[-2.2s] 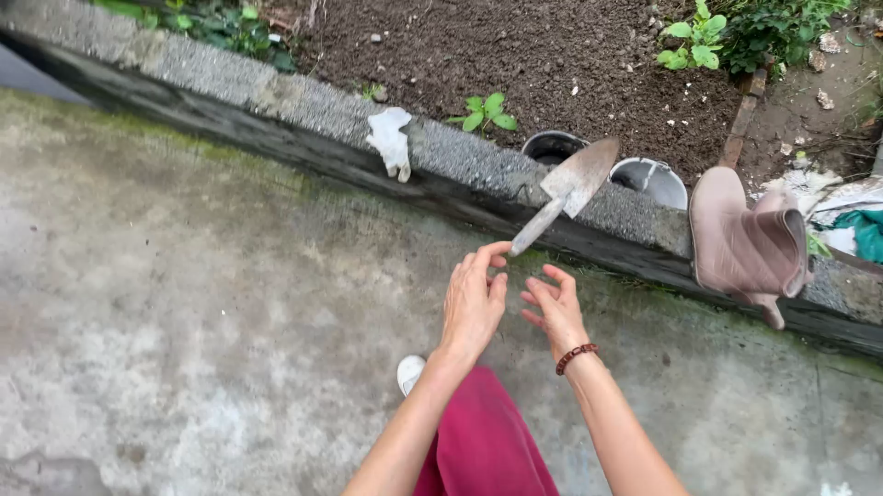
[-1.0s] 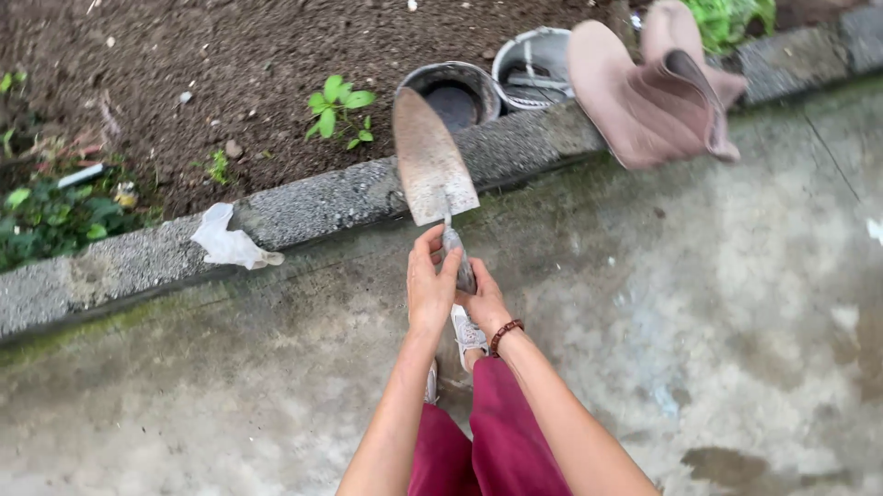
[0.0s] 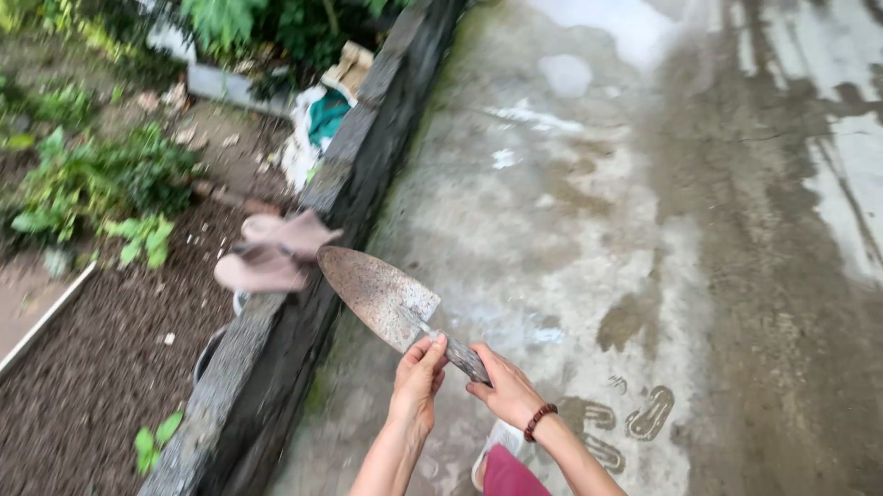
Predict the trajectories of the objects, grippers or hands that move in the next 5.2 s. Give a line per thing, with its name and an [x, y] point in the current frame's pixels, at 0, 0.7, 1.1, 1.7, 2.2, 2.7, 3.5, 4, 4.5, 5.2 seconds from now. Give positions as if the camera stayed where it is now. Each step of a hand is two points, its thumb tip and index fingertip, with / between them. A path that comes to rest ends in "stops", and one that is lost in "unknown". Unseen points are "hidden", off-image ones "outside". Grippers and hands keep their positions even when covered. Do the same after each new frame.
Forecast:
rusty metal garden trowel: [399, 311] [631, 145] [699, 60] [868, 15] outside outside outside outside outside outside
left hand: [442, 338]/[441, 340] [636, 200]/[623, 204] [693, 129]/[682, 137] [831, 94]/[813, 102] outside outside outside outside outside outside
right hand: [467, 387]/[470, 352] [654, 236]/[666, 215] [705, 153]/[720, 140] [849, 101]/[861, 100] outside outside outside outside outside outside

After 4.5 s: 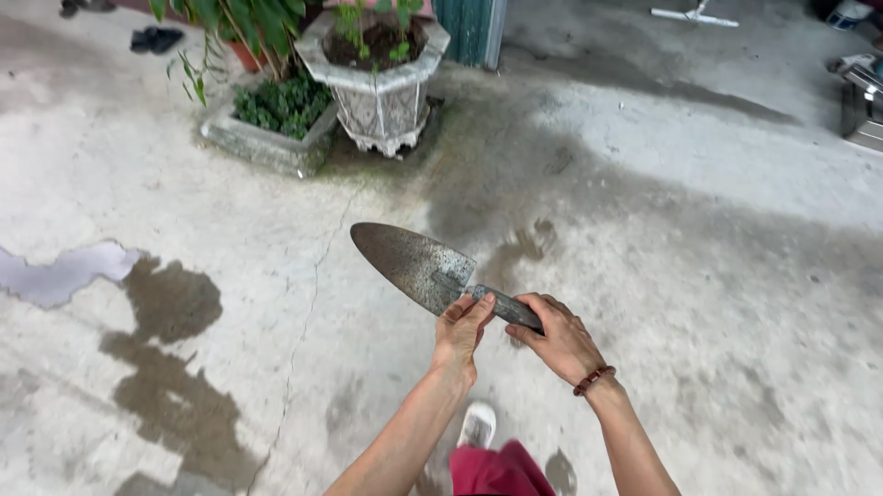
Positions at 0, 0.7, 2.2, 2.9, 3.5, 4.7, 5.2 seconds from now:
rusty metal garden trowel: [436, 276] [498, 95] outside outside outside outside outside
left hand: [490, 298]/[475, 297] [537, 111]/[528, 119] outside outside outside outside outside
right hand: [506, 329]/[516, 307] [549, 116]/[555, 112] outside outside outside outside outside

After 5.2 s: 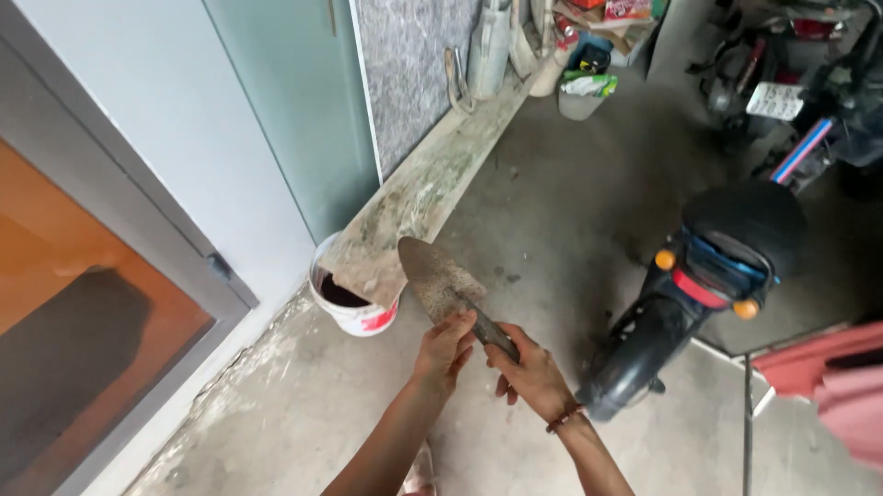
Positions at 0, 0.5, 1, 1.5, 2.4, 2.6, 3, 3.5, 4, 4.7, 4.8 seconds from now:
rusty metal garden trowel: [451, 293] [488, 198] [518, 108] [502, 79] [459, 64] [455, 70] [455, 79] [451, 87] [449, 89] [451, 77] [451, 76]
left hand: [470, 313]/[470, 313] [496, 215]/[498, 220] [526, 129]/[521, 139] [505, 100]/[510, 108] [449, 86]/[440, 96] [448, 78]/[445, 87] [451, 74]/[453, 84] [451, 70]/[446, 85] [451, 74]/[444, 87] [455, 64]/[447, 75] [456, 65]/[447, 76]
right hand: [489, 351]/[489, 329] [521, 232]/[519, 219] [543, 137]/[540, 119] [531, 76]/[530, 75] [464, 59]/[460, 55] [458, 64]/[454, 61] [452, 70]/[450, 68] [444, 81]/[442, 79] [439, 81]/[440, 76] [444, 75]/[443, 69] [443, 75]/[442, 69]

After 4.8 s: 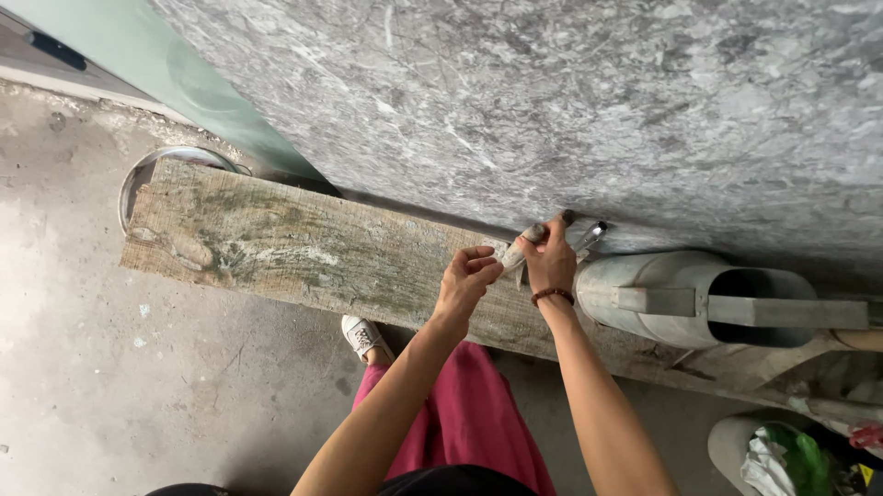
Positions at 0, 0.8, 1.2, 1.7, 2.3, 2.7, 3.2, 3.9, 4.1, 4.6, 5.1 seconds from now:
left hand: [499, 266]/[488, 252] [496, 274]/[487, 259] [495, 273]/[487, 258] [503, 267]/[498, 253] [474, 234]/[468, 237] [321, 248]/[324, 233] outside/[31, 303] outside outside outside outside
right hand: [518, 237]/[540, 229] [517, 216]/[537, 216] [517, 209]/[537, 209] [547, 223]/[555, 209] [500, 228]/[498, 235] [301, 232]/[271, 170] [86, 287]/[79, 261] outside outside outside outside

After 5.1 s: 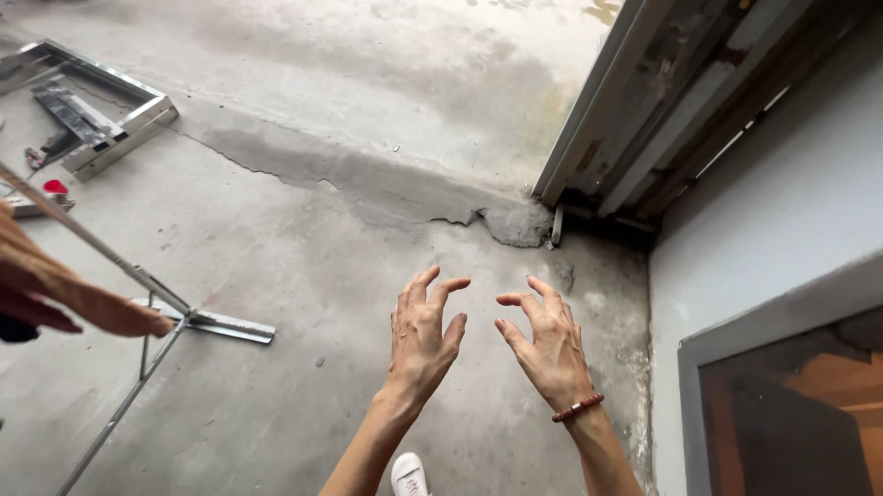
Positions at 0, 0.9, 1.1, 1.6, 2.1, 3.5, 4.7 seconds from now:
left hand: [461, 319]/[460, 281] [460, 84]/[457, 61] [455, 55]/[454, 34] outside outside outside outside
right hand: [499, 323]/[504, 302] [486, 71]/[487, 64] [483, 47]/[484, 42] outside outside outside outside

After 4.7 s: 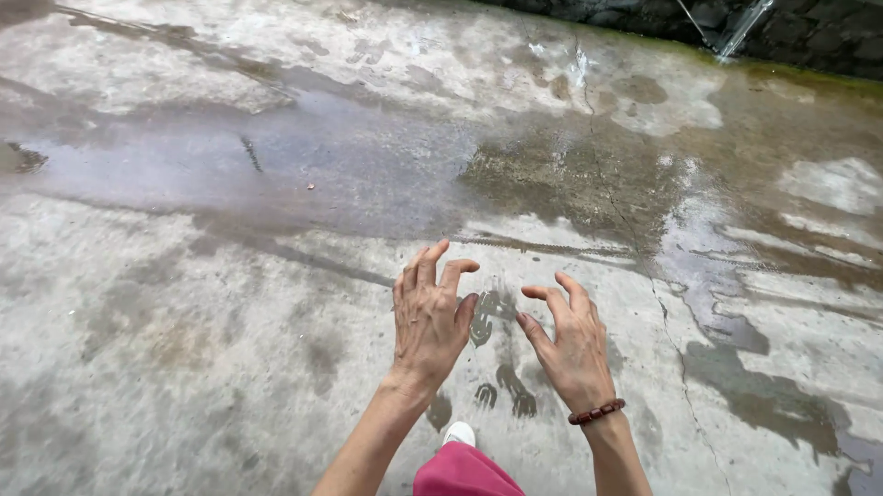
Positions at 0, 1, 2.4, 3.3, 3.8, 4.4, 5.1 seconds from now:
left hand: [474, 299]/[470, 270] [447, 35]/[449, 13] outside outside outside outside outside
right hand: [519, 320]/[528, 297] [485, 50]/[491, 39] outside outside outside outside outside

